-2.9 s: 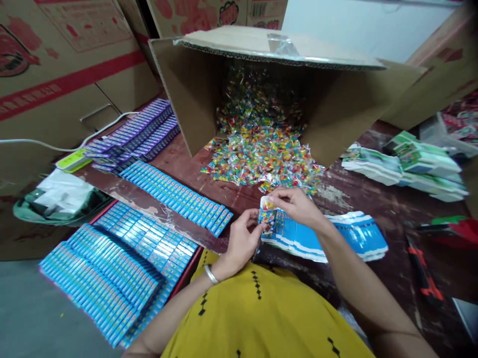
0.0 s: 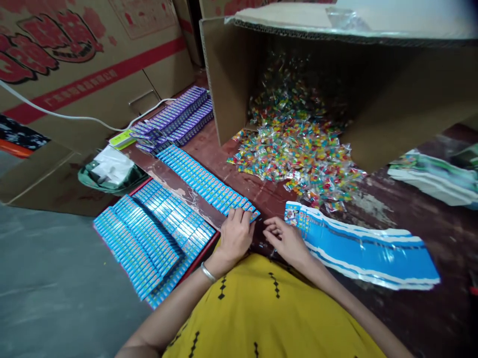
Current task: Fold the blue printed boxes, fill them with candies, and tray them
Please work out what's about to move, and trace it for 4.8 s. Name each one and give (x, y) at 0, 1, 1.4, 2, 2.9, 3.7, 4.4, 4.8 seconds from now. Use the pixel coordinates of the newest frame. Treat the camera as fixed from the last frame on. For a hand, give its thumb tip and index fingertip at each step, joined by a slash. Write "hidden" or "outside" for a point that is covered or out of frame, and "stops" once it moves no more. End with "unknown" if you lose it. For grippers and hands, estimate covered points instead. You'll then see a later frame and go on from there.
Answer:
row of filled blue boxes: (205, 183) (203, 186) (203, 188) (202, 187) (205, 191) (211, 193) (181, 206) (138, 225)
left hand: (254, 222)/(252, 217) (242, 234)/(238, 235) (239, 237)/(231, 236) (239, 233)/(234, 233) (200, 209)/(193, 211) (178, 149)/(169, 151) (135, 157)/(126, 160) (85, 179)/(75, 181)
right hand: (266, 232)/(263, 225) (244, 200)/(240, 192) (243, 198)/(240, 190) (240, 202)/(238, 191) (264, 201)/(264, 200) (239, 216)/(245, 229) (218, 227)/(226, 241) (176, 240)/(184, 255)

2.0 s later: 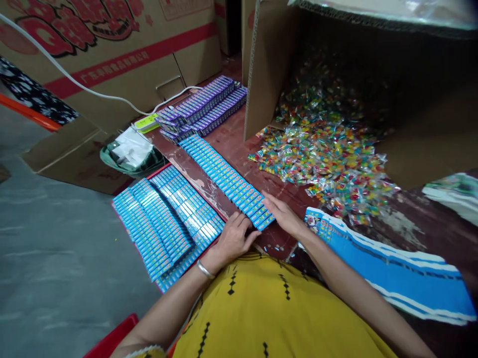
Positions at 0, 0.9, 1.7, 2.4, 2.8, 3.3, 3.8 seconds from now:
row of filled blue boxes: (226, 181) (229, 185) (232, 187) (203, 197) (160, 210) (170, 204) (178, 205)
left hand: (260, 233)/(253, 231) (222, 203)/(215, 203) (202, 139)/(193, 139) (163, 142)/(153, 144) (114, 158)/(103, 159) (147, 164)/(142, 165) (158, 171)/(153, 171)
right hand: (265, 201)/(261, 190) (292, 204)/(288, 202) (260, 215)/(263, 228) (239, 223)/(244, 238) (195, 229)/(201, 246) (192, 225)/(195, 238) (196, 222)/(197, 236)

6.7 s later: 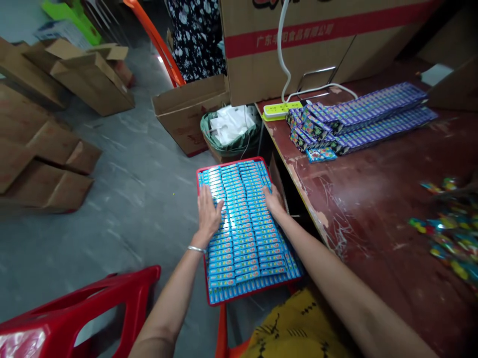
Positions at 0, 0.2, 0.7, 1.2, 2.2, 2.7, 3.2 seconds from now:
left hand: (221, 200)/(206, 186) (223, 191)/(203, 183) (243, 195)/(229, 180) (260, 201)/(251, 187) (258, 200)/(247, 186) (200, 224)/(200, 222) (199, 226)/(201, 222)

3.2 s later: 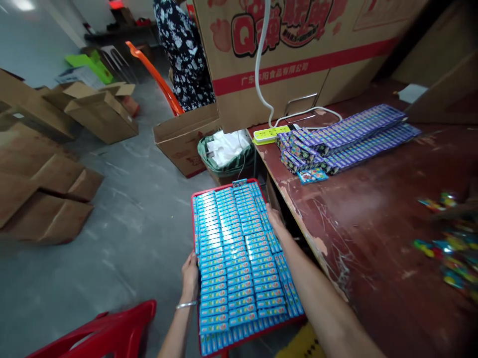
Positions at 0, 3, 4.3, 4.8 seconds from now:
red tray of blue boxes: (238, 259) (242, 247) stops
left hand: (196, 254)/(199, 249) (203, 254)/(202, 247) (255, 318)/(253, 287) (254, 261)/(242, 235)
right hand: (266, 202)/(263, 210) (269, 261)/(275, 251) (279, 294)/(284, 273) (262, 238)/(267, 223)

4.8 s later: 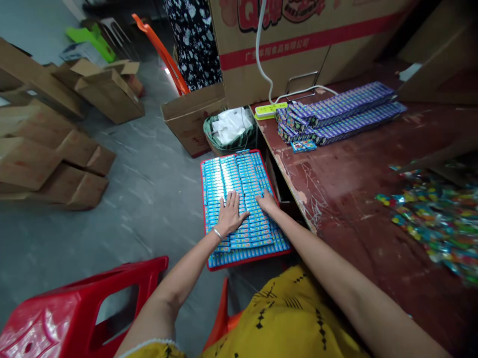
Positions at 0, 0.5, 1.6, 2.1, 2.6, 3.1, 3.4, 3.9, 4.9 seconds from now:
left hand: (249, 212)/(240, 193) (249, 212)/(240, 194) (250, 194)/(244, 180) stops
right hand: (257, 196)/(262, 187) (255, 186)/(261, 180) (251, 179)/(258, 173) (256, 177)/(257, 176) (256, 180)/(256, 177) (256, 179)/(257, 176) (256, 175)/(256, 171) stops

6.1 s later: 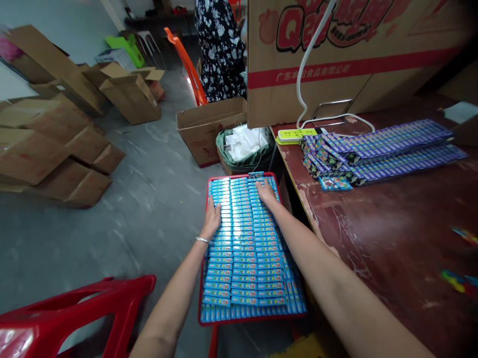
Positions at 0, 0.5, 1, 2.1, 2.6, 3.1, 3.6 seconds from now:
left hand: (220, 203)/(212, 194) (207, 200)/(195, 193) outside/(424, 328) unknown
right hand: (257, 182)/(263, 178) (324, 218)/(319, 195) unknown

